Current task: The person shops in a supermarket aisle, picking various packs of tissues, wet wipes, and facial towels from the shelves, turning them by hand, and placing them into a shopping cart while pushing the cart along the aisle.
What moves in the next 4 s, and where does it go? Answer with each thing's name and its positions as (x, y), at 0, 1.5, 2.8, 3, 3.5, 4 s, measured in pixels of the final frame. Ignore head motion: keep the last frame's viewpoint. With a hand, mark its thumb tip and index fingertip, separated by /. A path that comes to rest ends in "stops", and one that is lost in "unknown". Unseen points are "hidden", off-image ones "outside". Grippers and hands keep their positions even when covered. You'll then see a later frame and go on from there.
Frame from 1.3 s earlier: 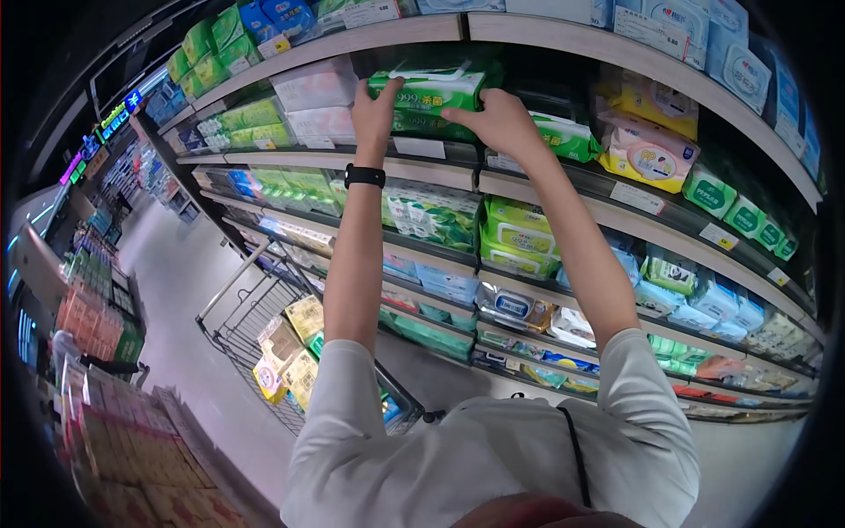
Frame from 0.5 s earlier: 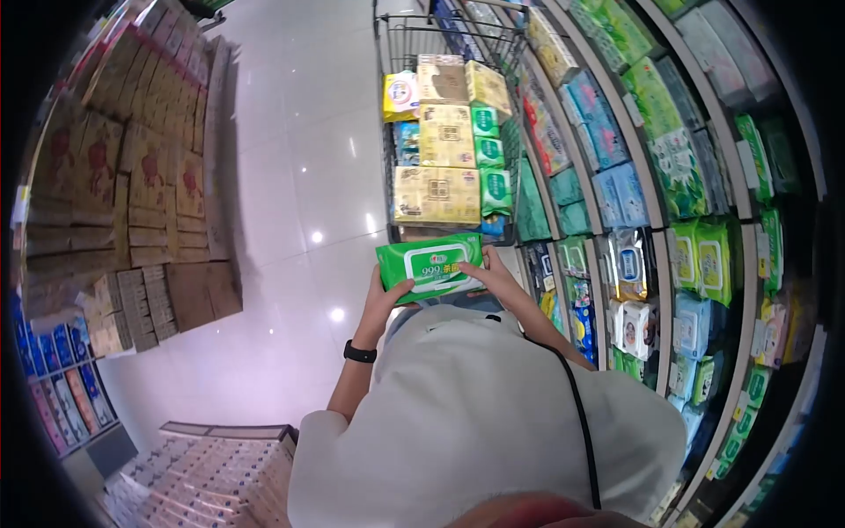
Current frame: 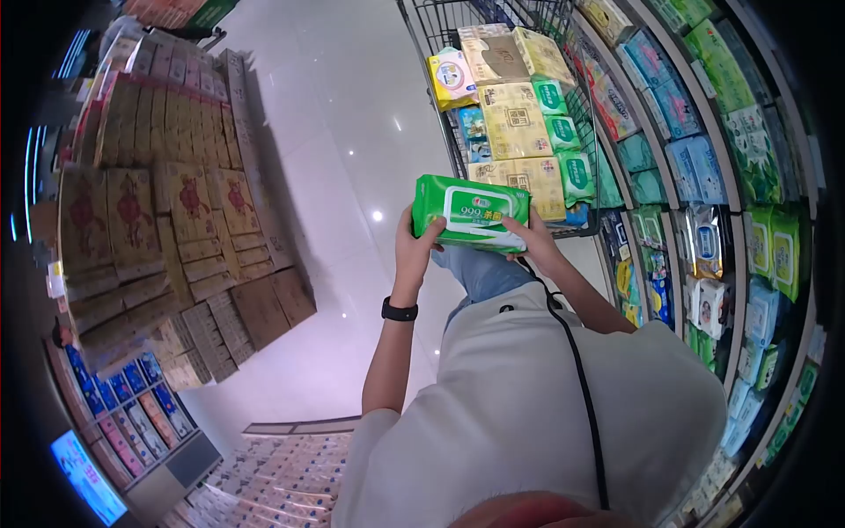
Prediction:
green wet wipes pack: (471, 214) (472, 128) stops
wire shopping cart: (508, 119) (508, 119) (508, 119) (510, 101) stops
left hand: (444, 220)/(428, 201) (444, 107)/(454, 95) (428, 111)/(429, 97) (431, 113)/(436, 107) (493, 230)/(497, 230) (532, 220)/(535, 221)
right hand: (504, 219)/(509, 211) (469, 152)/(477, 159) (427, 231)/(461, 230) (438, 269)/(459, 269) (377, 326)/(377, 324) (422, 340)/(421, 335)

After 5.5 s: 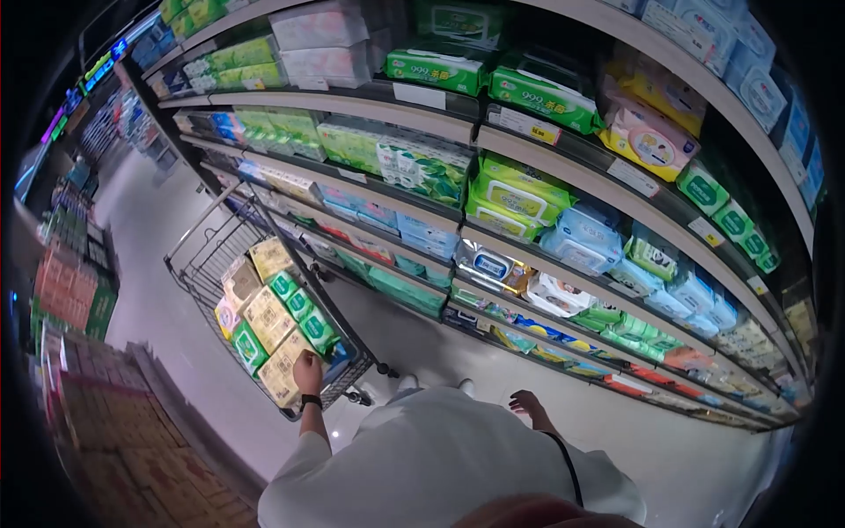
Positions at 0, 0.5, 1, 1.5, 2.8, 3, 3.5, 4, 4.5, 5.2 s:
wire shopping cart: (264, 310) (272, 314) (274, 308) (268, 299) (246, 288) (230, 270) stops
white facial towel pack: (317, 24) (317, 24) (317, 24) (317, 24) (317, 24) (317, 24) (317, 24) (315, 35) (250, 179) (210, 359)
left hand: (313, 354)/(313, 355) (315, 414)/(308, 413) (312, 402)/(304, 405) (306, 403)/(299, 404) (272, 359)/(266, 362) (239, 290)/(233, 290) (256, 60)/(254, 41) (275, 53)/(268, 32) (221, 201)/(202, 184) (183, 376)/(189, 377)
right hand: (512, 395)/(509, 397) (494, 387)/(493, 391) (357, 360)/(367, 359) (332, 361)/(339, 369) (391, 349)/(392, 350) (385, 295)/(387, 293) (328, 71)/(358, 48) (317, 51)/(345, 24) (264, 185)/(287, 148) (220, 329)/(228, 332)

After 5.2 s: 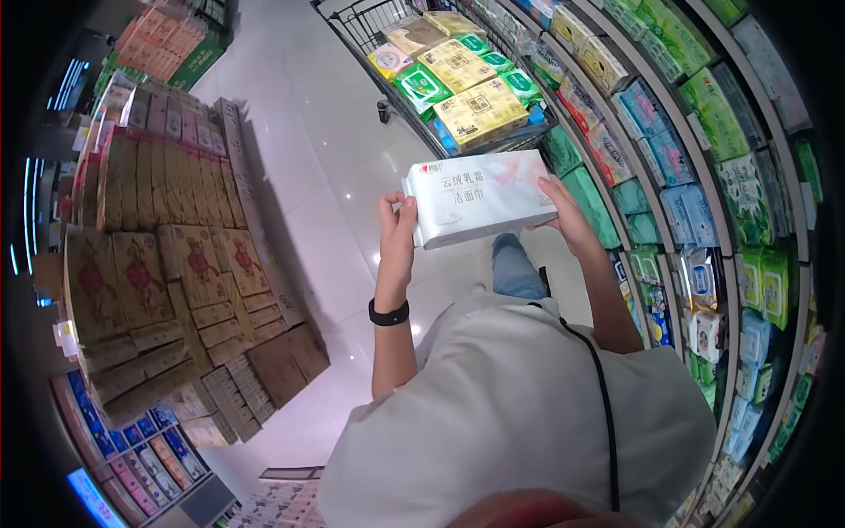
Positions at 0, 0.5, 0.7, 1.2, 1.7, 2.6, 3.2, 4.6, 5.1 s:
white facial towel pack: (481, 197) (486, 134) (472, 115) (355, 82) (367, 69) (447, 9) (459, 12) stops
left hand: (410, 199)/(408, 201) (423, 115)/(427, 125) (408, 85)/(411, 96) (297, 69)/(299, 76) (323, 50)/(322, 55) outside (421, 11)/(428, 12) (697, 0)/(706, 2) unknown
right hand: (546, 176)/(533, 178) (543, 135)/(540, 127) (536, 115)/(531, 110) (409, 61)/(405, 65) (410, 61)/(406, 67) (450, 6)/(458, 18) (459, 102)/(456, 97) (668, 301)/(670, 294) unknown

